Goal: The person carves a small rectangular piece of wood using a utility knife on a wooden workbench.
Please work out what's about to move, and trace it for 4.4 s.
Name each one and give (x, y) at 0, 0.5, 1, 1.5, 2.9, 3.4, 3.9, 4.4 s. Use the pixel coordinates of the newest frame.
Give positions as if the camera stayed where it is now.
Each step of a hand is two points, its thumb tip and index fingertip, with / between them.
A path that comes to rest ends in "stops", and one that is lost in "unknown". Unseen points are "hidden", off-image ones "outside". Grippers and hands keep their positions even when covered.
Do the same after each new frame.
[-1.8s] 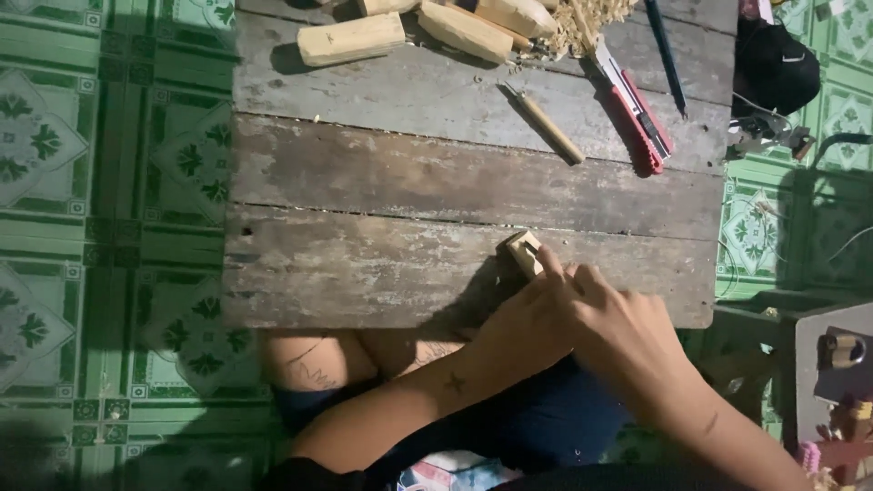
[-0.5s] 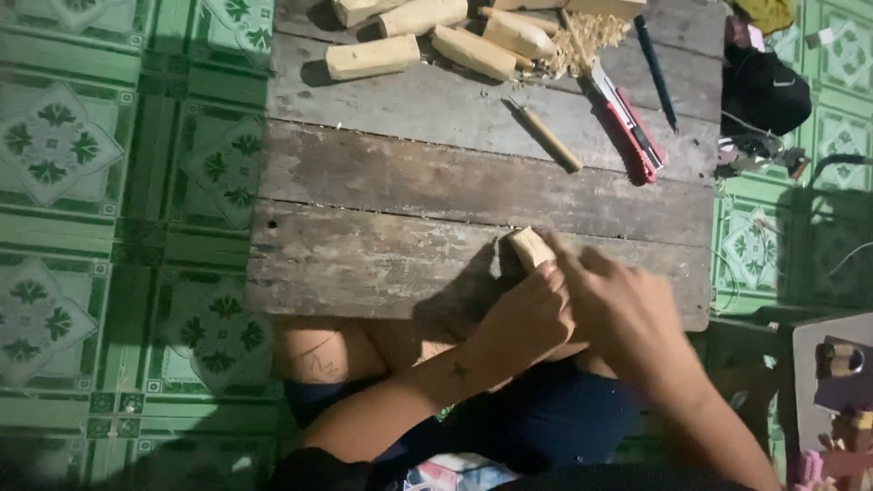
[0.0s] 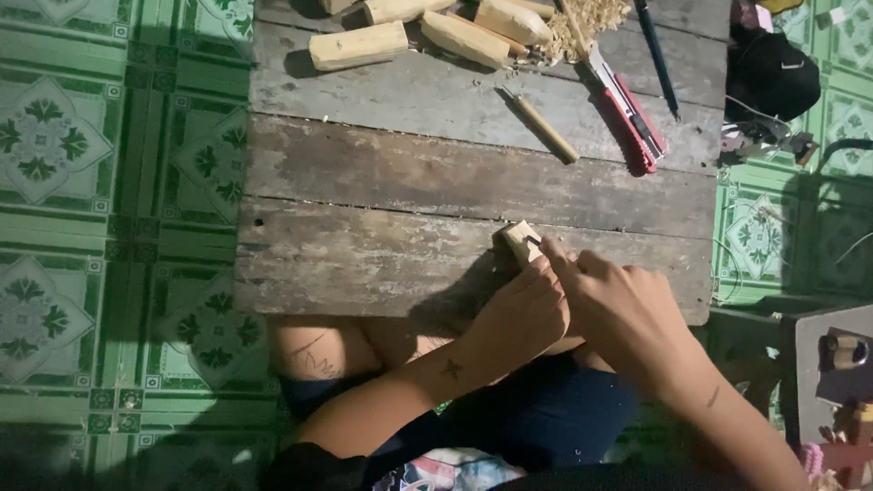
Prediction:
small wooden-handled carving knife: (544, 248) (536, 238) (537, 240) (529, 233) (535, 239) (532, 237) (532, 236) (528, 243)
left hand: (577, 300)/(558, 299) (581, 295)/(562, 291) (583, 306)/(572, 287) (584, 307)/(564, 296) (584, 306)/(565, 291) (597, 299)/(575, 272) (589, 311)/(570, 289) (596, 333)/(572, 293)
right hand: (587, 305)/(551, 235) (575, 313)/(549, 248) (575, 316)/(551, 256) (556, 276)/(535, 214) (572, 291)/(542, 244) (566, 303)/(544, 249) (549, 298)/(536, 235) (545, 294)/(535, 237)

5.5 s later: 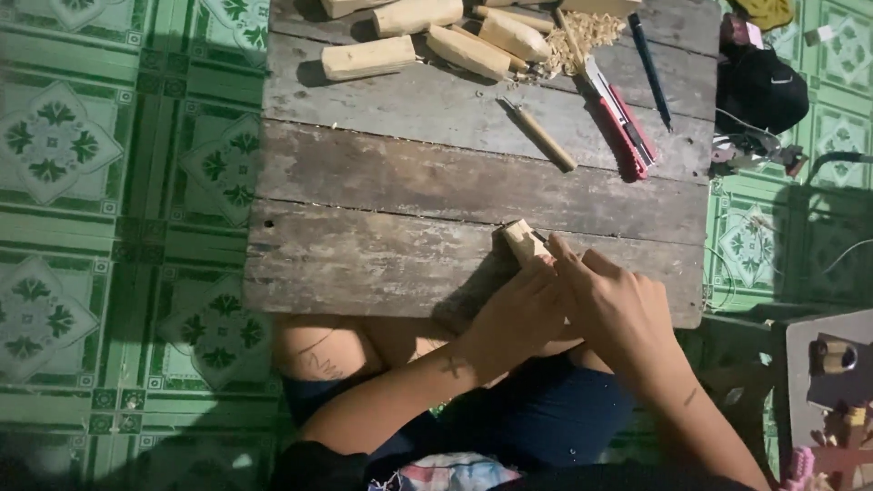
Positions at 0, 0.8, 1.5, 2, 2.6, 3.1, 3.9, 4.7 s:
small wooden-handled carving knife: (551, 244) (580, 283) (542, 251) (542, 254) (547, 241) (542, 248) (530, 241) (538, 256)
left hand: (596, 312)/(569, 291) (502, 254)/(522, 243) (559, 327)/(574, 313) (589, 321)/(563, 290) (583, 307)/(565, 287) (560, 309)/(562, 287) (576, 316)/(556, 295) (578, 301)/(562, 296)
right hand: (566, 281)/(553, 240) (599, 299)/(578, 273) (569, 288)/(544, 238) (576, 300)/(545, 237) (577, 281)/(543, 227) (574, 296)/(551, 232) (563, 302)/(535, 219) (564, 313)/(546, 249)

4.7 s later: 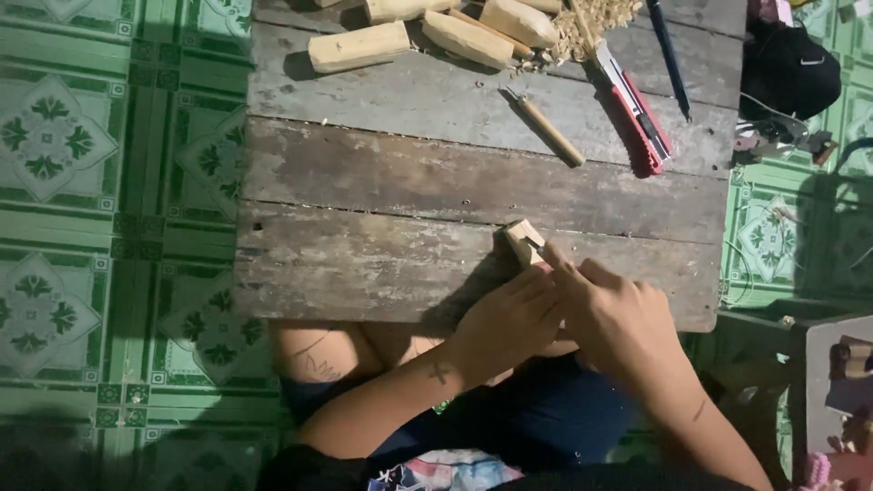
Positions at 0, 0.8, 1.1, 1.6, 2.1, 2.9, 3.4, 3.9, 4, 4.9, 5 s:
small wooden-handled carving knife: (543, 254) (536, 244) (534, 244) (559, 205) (540, 249) (542, 239) (542, 236) (527, 214) (536, 237) (552, 246) (552, 245)
left hand: (582, 309)/(565, 301) (568, 329)/(582, 297) (574, 299)/(550, 315) (577, 305)/(577, 290) (576, 326)/(572, 289) (591, 318)/(574, 298) (577, 337)/(590, 304) (583, 319)/(558, 306) (587, 313)/(563, 296) (588, 320)/(565, 290) (590, 320)/(566, 294)
right hand: (569, 314)/(551, 246) (568, 302)/(544, 244) (568, 292)/(540, 223) (573, 235)/(547, 194) (566, 301)/(549, 228) (585, 336)/(550, 235) (576, 314)/(547, 221) (547, 264)/(527, 200) (558, 317)/(532, 224) (594, 284)/(558, 244) (597, 282)/(560, 238)

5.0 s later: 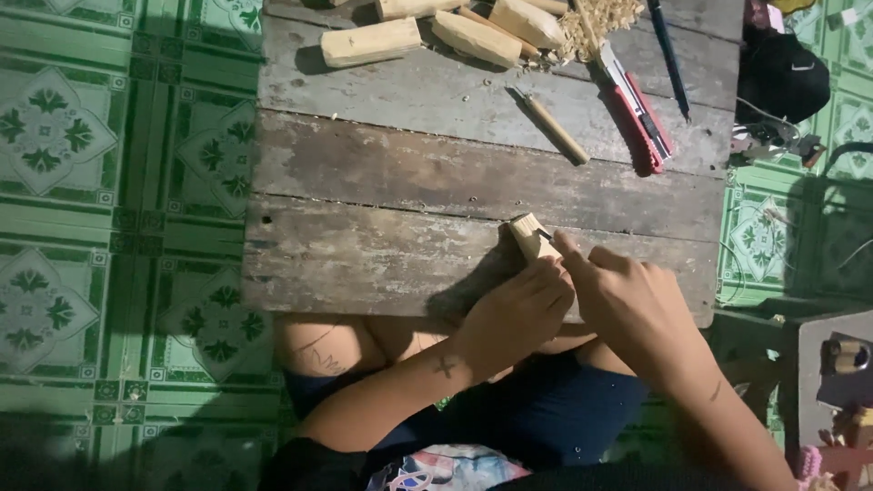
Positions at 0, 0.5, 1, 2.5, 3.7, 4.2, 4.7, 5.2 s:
left hand: (591, 314)/(568, 290) (585, 300)/(572, 275) (580, 301)/(565, 299) (581, 301)/(573, 295) (581, 299)/(565, 295) (584, 298)/(565, 299) (576, 305)/(561, 303) (573, 298)/(558, 302)
right hand: (597, 279)/(562, 236) (590, 295)/(556, 248) (566, 305)/(553, 219) (583, 288)/(546, 224) (583, 292)/(553, 232) (575, 315)/(552, 252) (575, 316)/(557, 245) (590, 294)/(552, 238)

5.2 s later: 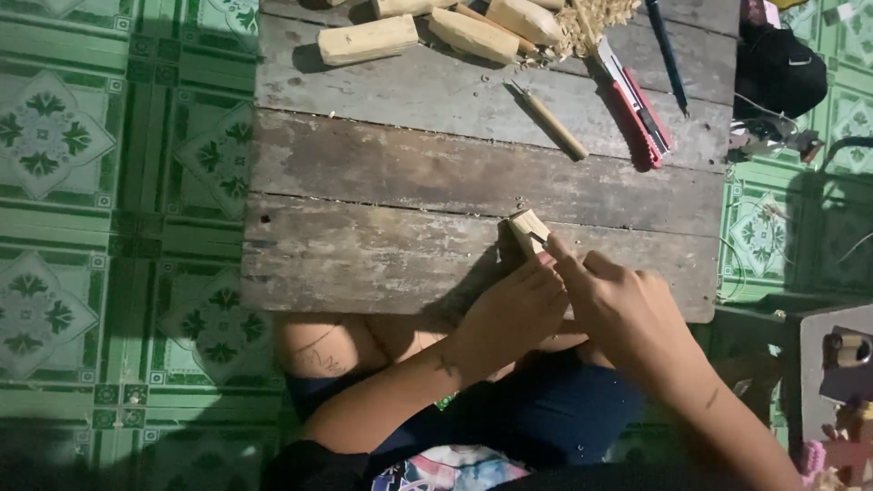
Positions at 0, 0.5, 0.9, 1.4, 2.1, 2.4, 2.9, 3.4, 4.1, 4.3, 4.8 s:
small wooden-handled carving knife: (547, 245) (544, 245) (540, 239) (535, 238) (520, 208) (548, 238) (542, 242) (540, 240) (538, 233) (537, 233) (531, 232)
left hand: (571, 294)/(556, 298) (576, 284)/(569, 291) (571, 287)/(571, 291) (571, 332)/(580, 294) (584, 307)/(572, 295) (574, 305)/(568, 289) (583, 302)/(569, 284) (580, 303)/(557, 297) (578, 306)/(561, 303) (585, 323)/(561, 302) (596, 337)/(550, 318)
right hand: (588, 290)/(550, 235) (575, 307)/(553, 256) (581, 316)/(556, 263) (567, 307)/(555, 262) (556, 250)/(528, 207) (561, 301)/(554, 226) (570, 304)/(549, 225) (564, 296)/(545, 221) (556, 289)/(545, 230) (555, 283)/(545, 222) (549, 288)/(534, 210)

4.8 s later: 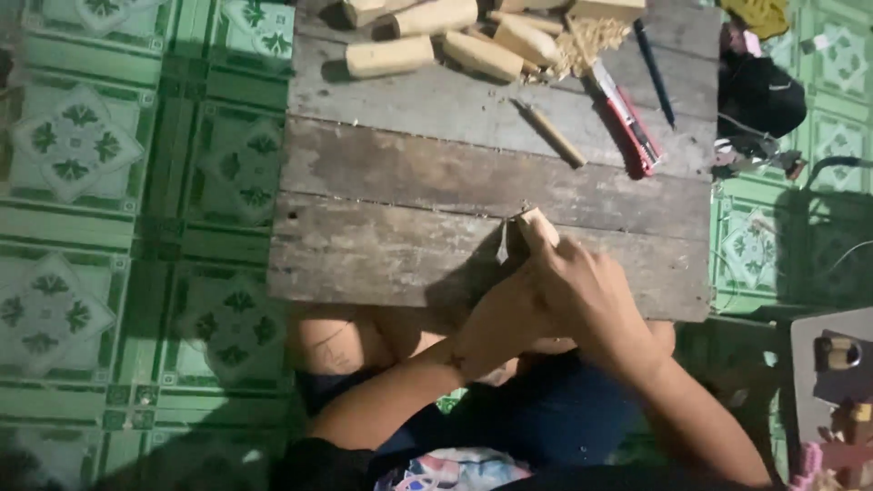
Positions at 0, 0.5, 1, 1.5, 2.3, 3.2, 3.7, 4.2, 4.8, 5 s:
small pale wooden block: (542, 233) (534, 235) (531, 235) (526, 233) (529, 237) (529, 238) (536, 236) (557, 221) (557, 224) (546, 230)
small wooden-handled carving knife: (533, 235) (544, 239) (537, 234) (532, 229) (544, 249) (537, 234) (581, 231) (609, 225) (591, 176) (594, 174)
left hand: (598, 325)/(554, 311) (584, 303)/(563, 285) (587, 309)/(565, 293) (584, 316)/(565, 297) (563, 293)/(543, 295) (581, 321)/(569, 280) (556, 295)/(573, 260) (565, 252)/(570, 245) (542, 253)/(559, 197) (537, 252)/(543, 209)
right hand: (550, 288)/(536, 214) (563, 307)/(550, 226) (550, 286)/(541, 240) (541, 279)/(538, 229) (568, 309)/(546, 239) (569, 270)/(539, 221) (592, 262)/(574, 206) (616, 253)/(613, 211) (602, 195)/(593, 172) (602, 196)/(598, 176)

